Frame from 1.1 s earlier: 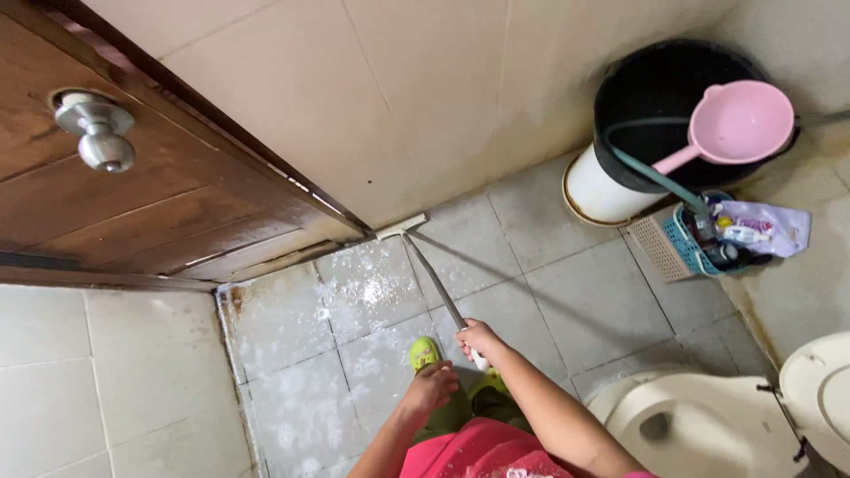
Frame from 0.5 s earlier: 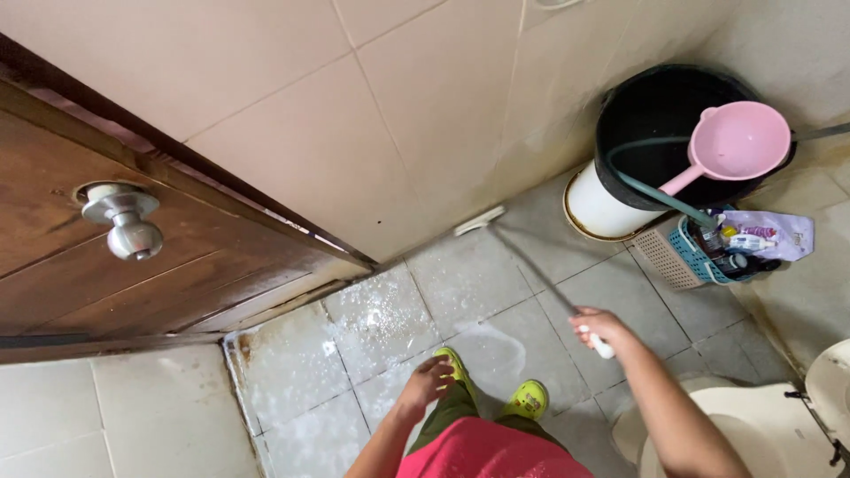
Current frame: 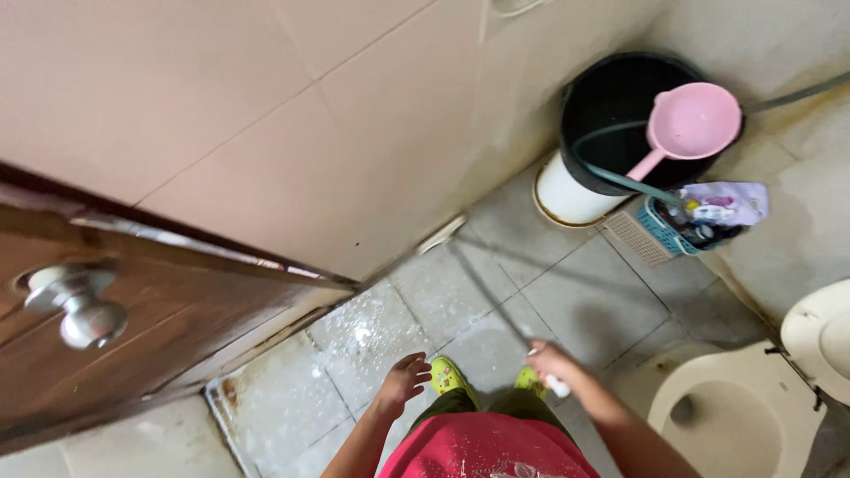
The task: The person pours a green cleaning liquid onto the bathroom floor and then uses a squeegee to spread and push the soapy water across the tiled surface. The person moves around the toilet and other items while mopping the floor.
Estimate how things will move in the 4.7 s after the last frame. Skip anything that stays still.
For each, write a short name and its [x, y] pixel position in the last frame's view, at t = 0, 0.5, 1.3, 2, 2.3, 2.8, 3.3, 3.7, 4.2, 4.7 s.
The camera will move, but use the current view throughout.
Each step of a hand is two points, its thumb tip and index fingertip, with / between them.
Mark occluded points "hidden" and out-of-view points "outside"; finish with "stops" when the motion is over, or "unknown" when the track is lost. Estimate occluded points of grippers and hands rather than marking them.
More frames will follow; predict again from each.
long-handled white floor squeegee: [493, 300] [535, 265] [496, 295] [458, 338] [499, 379] [384, 435] [369, 434] [403, 403] [329, 415] [278, 448]
left hand: [420, 357]/[427, 353] [454, 353]/[455, 348] [486, 386]/[483, 379] [461, 427]/[460, 418] [436, 460]/[438, 449] outside/[430, 469] outside outside/[413, 475] [394, 457]/[396, 445] outside/[377, 477]
right hand: [528, 360]/[526, 339] [578, 310]/[573, 297] [544, 327]/[537, 314] [513, 380]/[502, 361] [566, 394]/[552, 376] [461, 442]/[446, 423] [447, 431]/[432, 412] [479, 383]/[469, 370] [400, 373]/[386, 367] [336, 397]/[325, 396]

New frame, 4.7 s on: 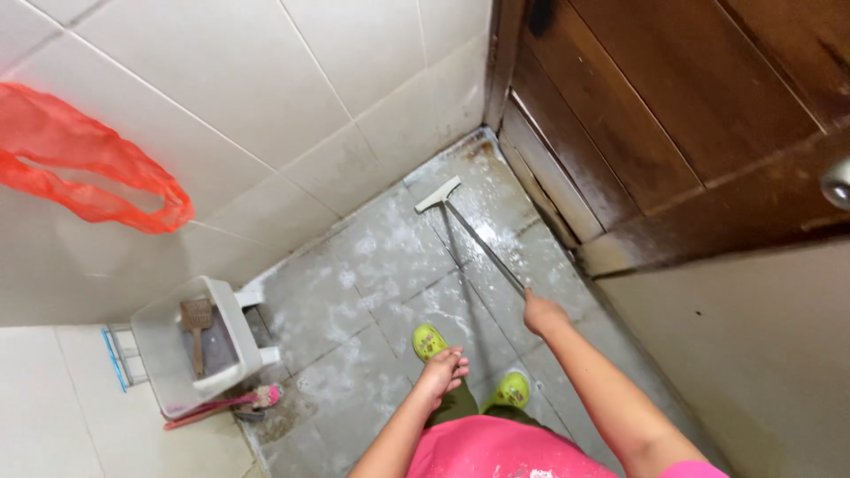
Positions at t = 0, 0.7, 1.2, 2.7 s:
long-handled white floor squeegee: [485, 248] [451, 208] [484, 196] [384, 248]
left hand: [455, 351]/[463, 347] [428, 299]/[437, 297] [464, 270]/[471, 268] [398, 309]/[406, 305]
right hand: [537, 310]/[529, 291] [499, 265]/[491, 248] [529, 242]/[529, 227] [429, 283]/[431, 268]

